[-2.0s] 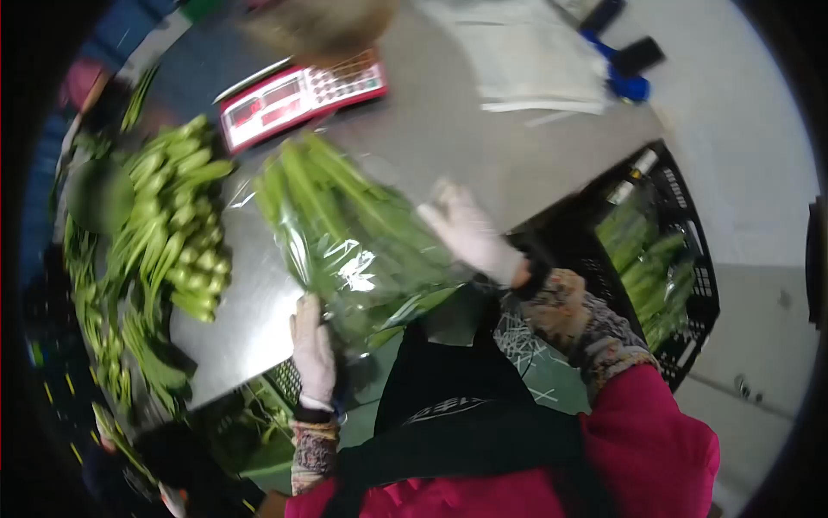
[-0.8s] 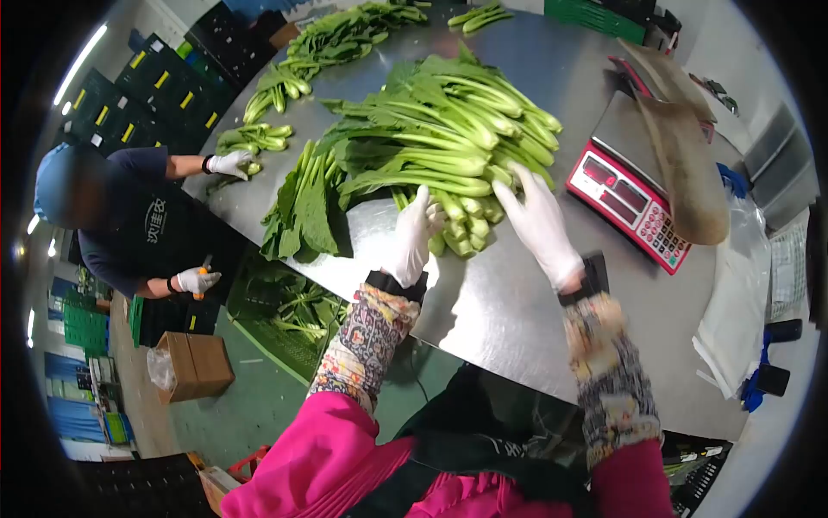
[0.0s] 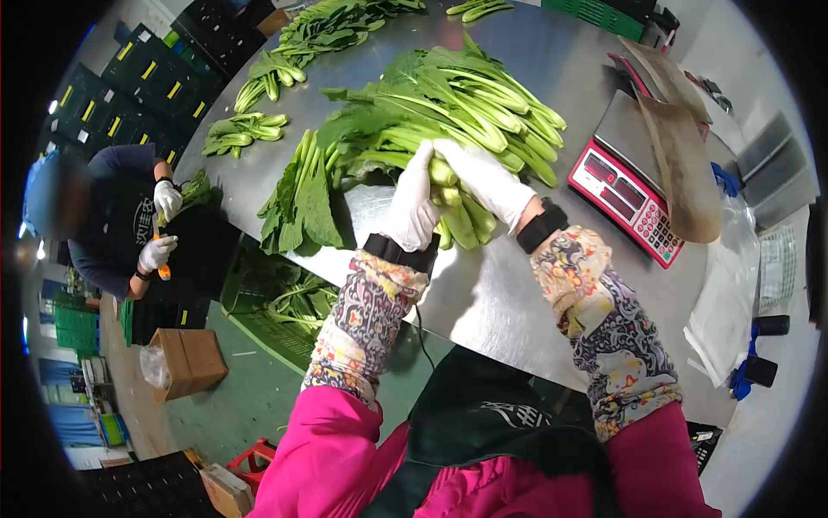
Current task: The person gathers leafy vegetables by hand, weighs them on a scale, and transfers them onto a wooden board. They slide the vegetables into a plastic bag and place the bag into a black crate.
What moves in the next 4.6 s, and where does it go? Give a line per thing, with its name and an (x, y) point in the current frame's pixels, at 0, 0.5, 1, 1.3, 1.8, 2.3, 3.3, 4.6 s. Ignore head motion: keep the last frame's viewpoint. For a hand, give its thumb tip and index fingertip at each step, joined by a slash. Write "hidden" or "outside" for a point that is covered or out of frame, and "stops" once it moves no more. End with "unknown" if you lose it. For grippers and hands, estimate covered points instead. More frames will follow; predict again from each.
flexible brown board: (682, 168) (682, 168) (682, 168) (682, 168) (648, 228) (569, 310) (634, 328) (724, 413)
bunch of leafy greens: (414, 162) (654, 58) (683, 145) (680, 148) (667, 186) (605, 300) (612, 334) (720, 407)
left hand: (426, 139)/(446, 156) (711, 190)/(689, 158) (682, 181)/(664, 160) (614, 107)/(610, 115) (627, 176)/(627, 170) (499, 124)/(460, 128) (576, 332)/(589, 328) (743, 371)/(746, 369)
right hand: (438, 140)/(437, 166) (711, 195)/(700, 164) (696, 188)/(696, 178) (719, 165)/(712, 169) (688, 226)/(682, 219) (599, 356)/(593, 354) (606, 350)/(609, 343) (707, 425)/(708, 427)

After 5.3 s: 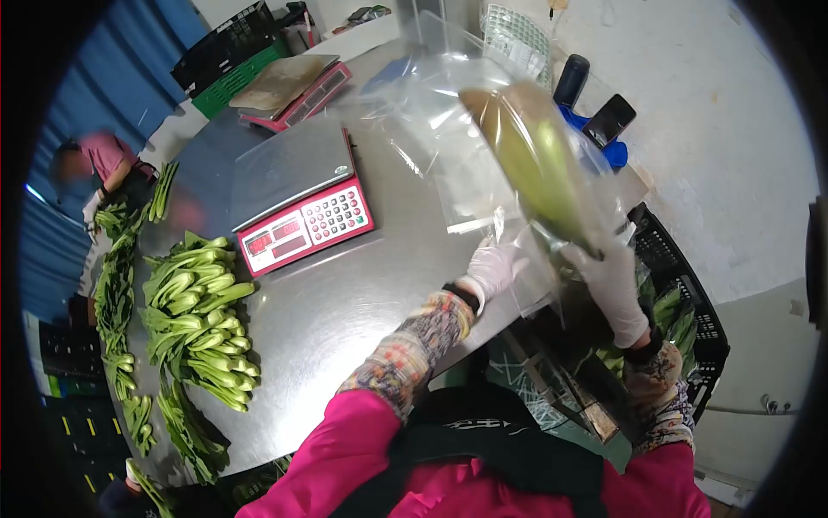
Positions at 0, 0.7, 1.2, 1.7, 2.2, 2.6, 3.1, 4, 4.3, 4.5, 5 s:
flexible brown board: (543, 181) (480, 279) (439, 304) (437, 299) (343, 301) (310, 239) hidden hidden hidden hidden hidden
bunch of leafy greens: (550, 181) (472, 301) (423, 304) (435, 315) (230, 361) (275, 344) (253, 409) (362, 398) (374, 401) stops
clear plastic bag: (511, 168) (466, 268) (434, 320) (452, 324) (305, 362) (340, 309) (308, 398) (391, 417) (400, 411) stops
left hand: (521, 254)/(522, 228) (454, 329)/(490, 314) (436, 355)/(460, 375) (448, 355)/(473, 340) (297, 342)/(285, 276) (319, 340)/(249, 223) (264, 408)/(298, 377) (397, 469)/(410, 479) (397, 471)/(411, 480) (393, 476)/(405, 482) (387, 467)/(398, 455)
right hand: (569, 250)/(581, 246) (485, 354)/(499, 343) (443, 327)/(444, 304) (538, 370)/(529, 332) (313, 416)/(239, 385) (224, 361)/(282, 288) outside (428, 492)/(425, 486) (427, 498)/(422, 495) (513, 466)/(511, 465) (499, 396)/(480, 386)

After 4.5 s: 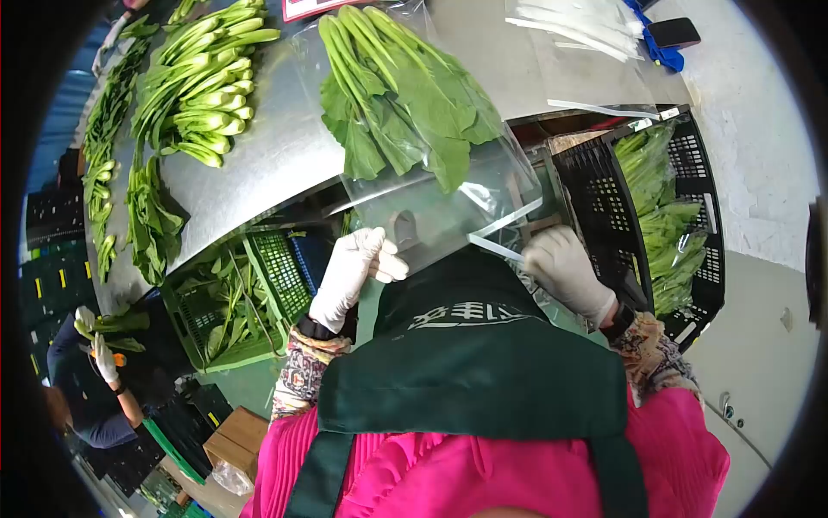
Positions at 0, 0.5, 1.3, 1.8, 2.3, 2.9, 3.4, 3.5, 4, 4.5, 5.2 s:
bunch of leafy greens: (401, 97) (396, 102) (388, 99) (406, 90) (418, 97) (678, 197) hidden hidden hidden hidden hidden
clear plastic bag: (420, 136) (413, 141) (391, 105) (406, 96) (420, 105) (682, 197) hidden hidden hidden hidden hidden
bunch of leafy greens: hidden hidden hidden hidden hidden hidden (191, 121) (191, 121) (179, 135) (145, 146) outside
left hand: (381, 231)/(391, 253) (374, 225)/(395, 202) (334, 166)/(355, 187) (385, 161)/(367, 121) (335, 132)/(336, 117) (663, 193)/(653, 167) (205, 140)/(191, 154) (199, 149)/(197, 161) (171, 123)/(200, 121) (183, 144)/(185, 141) outside
right hand: (529, 266)/(528, 262) (527, 177)/(511, 151) (501, 123)/(502, 145) (501, 126)/(504, 140) (492, 77)/(470, 90) (734, 235)/(732, 217) (392, 73)/(380, 82) (290, 87)/(294, 92) (207, 103)/(223, 126) (200, 132)/(215, 114) outside

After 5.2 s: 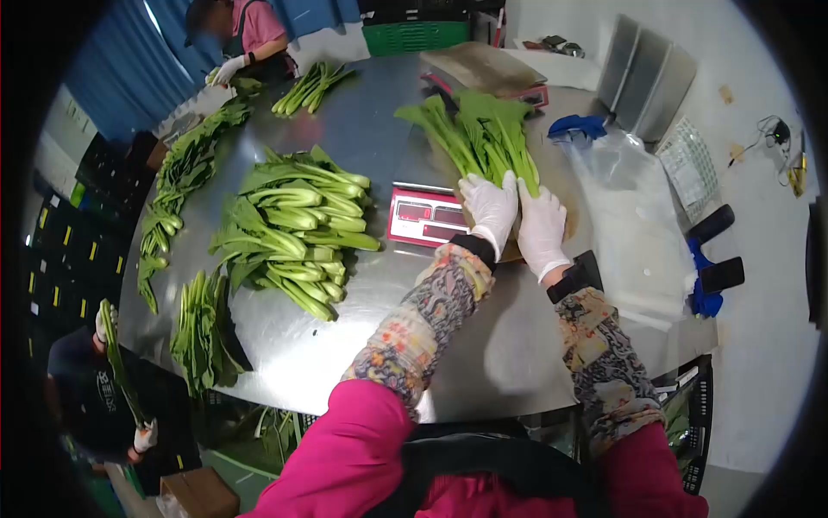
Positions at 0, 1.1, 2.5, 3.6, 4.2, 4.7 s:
flexible brown board: (517, 181) (422, 347) (409, 350) (629, 461) (644, 445) (638, 409)
bunch of leafy greens: (485, 142) (455, 325) (443, 327) (640, 450) (650, 433) (638, 405)
clear plastic bag: hidden hidden hidden hidden (658, 282) (634, 396)
single leafy stalk: hidden hidden (242, 244) (351, 299) stops
left hand: (510, 175)/(464, 172) (399, 307)/(399, 285) (251, 259)/(258, 248) (628, 371)/(628, 364) (647, 349)/(648, 344) (622, 474)/(633, 472)
right hand: (516, 206)/(523, 180) (443, 381)/(437, 370) (473, 356)/(449, 333) (611, 484)/(620, 483) (626, 479)/(636, 472) (620, 454)/(629, 447)

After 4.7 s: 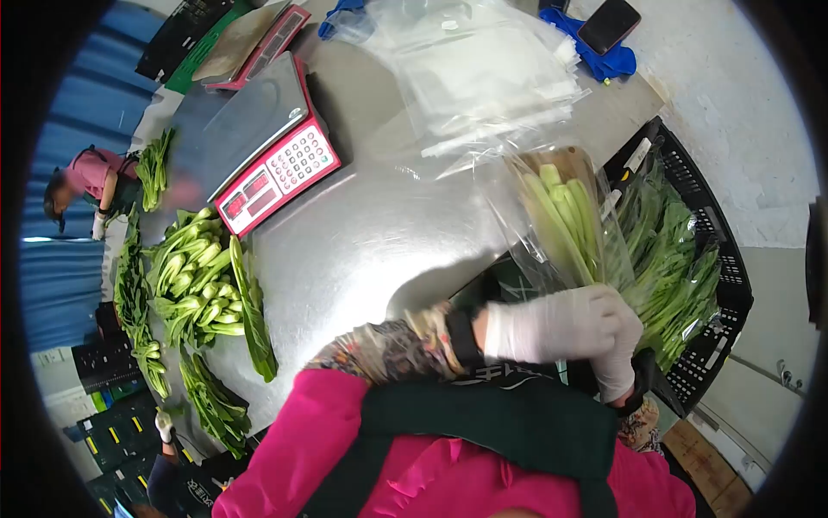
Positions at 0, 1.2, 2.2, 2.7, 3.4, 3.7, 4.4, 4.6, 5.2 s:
flexible brown board: (569, 240) (432, 271) (363, 141) (310, 43) (272, 129) stops
bunch of leafy greens: (569, 233) (439, 271) (287, 161) (400, 255) (413, 289) (425, 285) (407, 291) (415, 292) (408, 272)
clear plastic bag: (550, 227) (441, 269) (279, 158) (408, 270) (432, 313) (449, 306) (438, 316) (426, 304) (416, 286)
left hand: (590, 342)/(605, 334) (381, 349)/(384, 323) (246, 172)/(249, 118) (399, 373)/(419, 360) (437, 375)/(446, 375) (445, 378)/(450, 379) (399, 392)/(416, 381) (388, 377)/(399, 369) (357, 339)/(365, 349)
right hand: (583, 309)/(593, 292) (496, 389)/(491, 375) unknown

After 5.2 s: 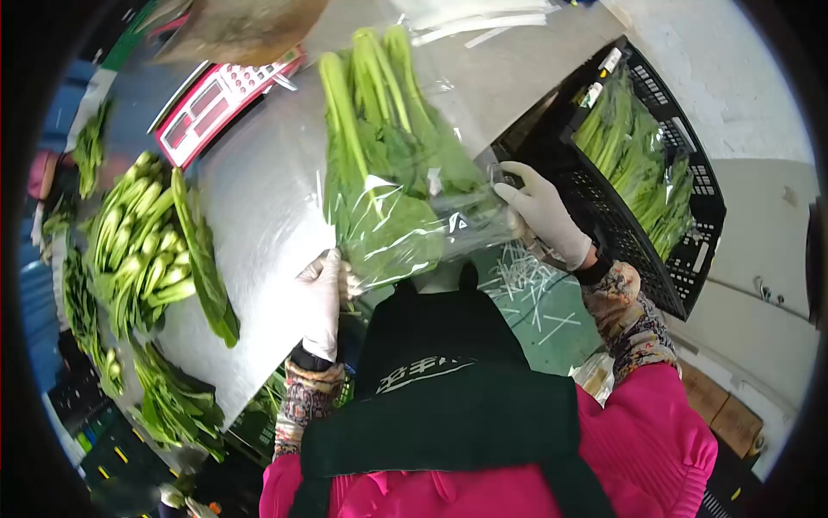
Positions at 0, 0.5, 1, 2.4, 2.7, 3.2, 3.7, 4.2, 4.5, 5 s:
bunch of leafy greens: (395, 155) (498, 231) (697, 160) hidden hidden hidden hidden hidden hidden hidden
clear plastic bag: (408, 168) (492, 227) (701, 154) hidden hidden hidden hidden hidden hidden hidden
bunch of leafy greens: hidden hidden hidden (141, 273) (132, 295) (173, 329) (157, 315) (115, 111) (216, 17) (228, 22)
left hand: (336, 253)/(347, 266) (475, 190)/(461, 168) (671, 153)/(661, 129) (178, 288)/(191, 288) (148, 307)/(151, 293) (176, 324)/(177, 293) (149, 322)/(154, 305) (158, 106)/(150, 107) outside/(214, 40) (121, 123)/(135, 116)
right hand: (507, 182)/(502, 185) (664, 81)/(640, 106) (755, 199)/(754, 184) (133, 244)/(114, 220) (150, 285)/(129, 259) (175, 326)/(148, 296) (141, 302)/(153, 277) (177, 64)/(184, 41) outside outside

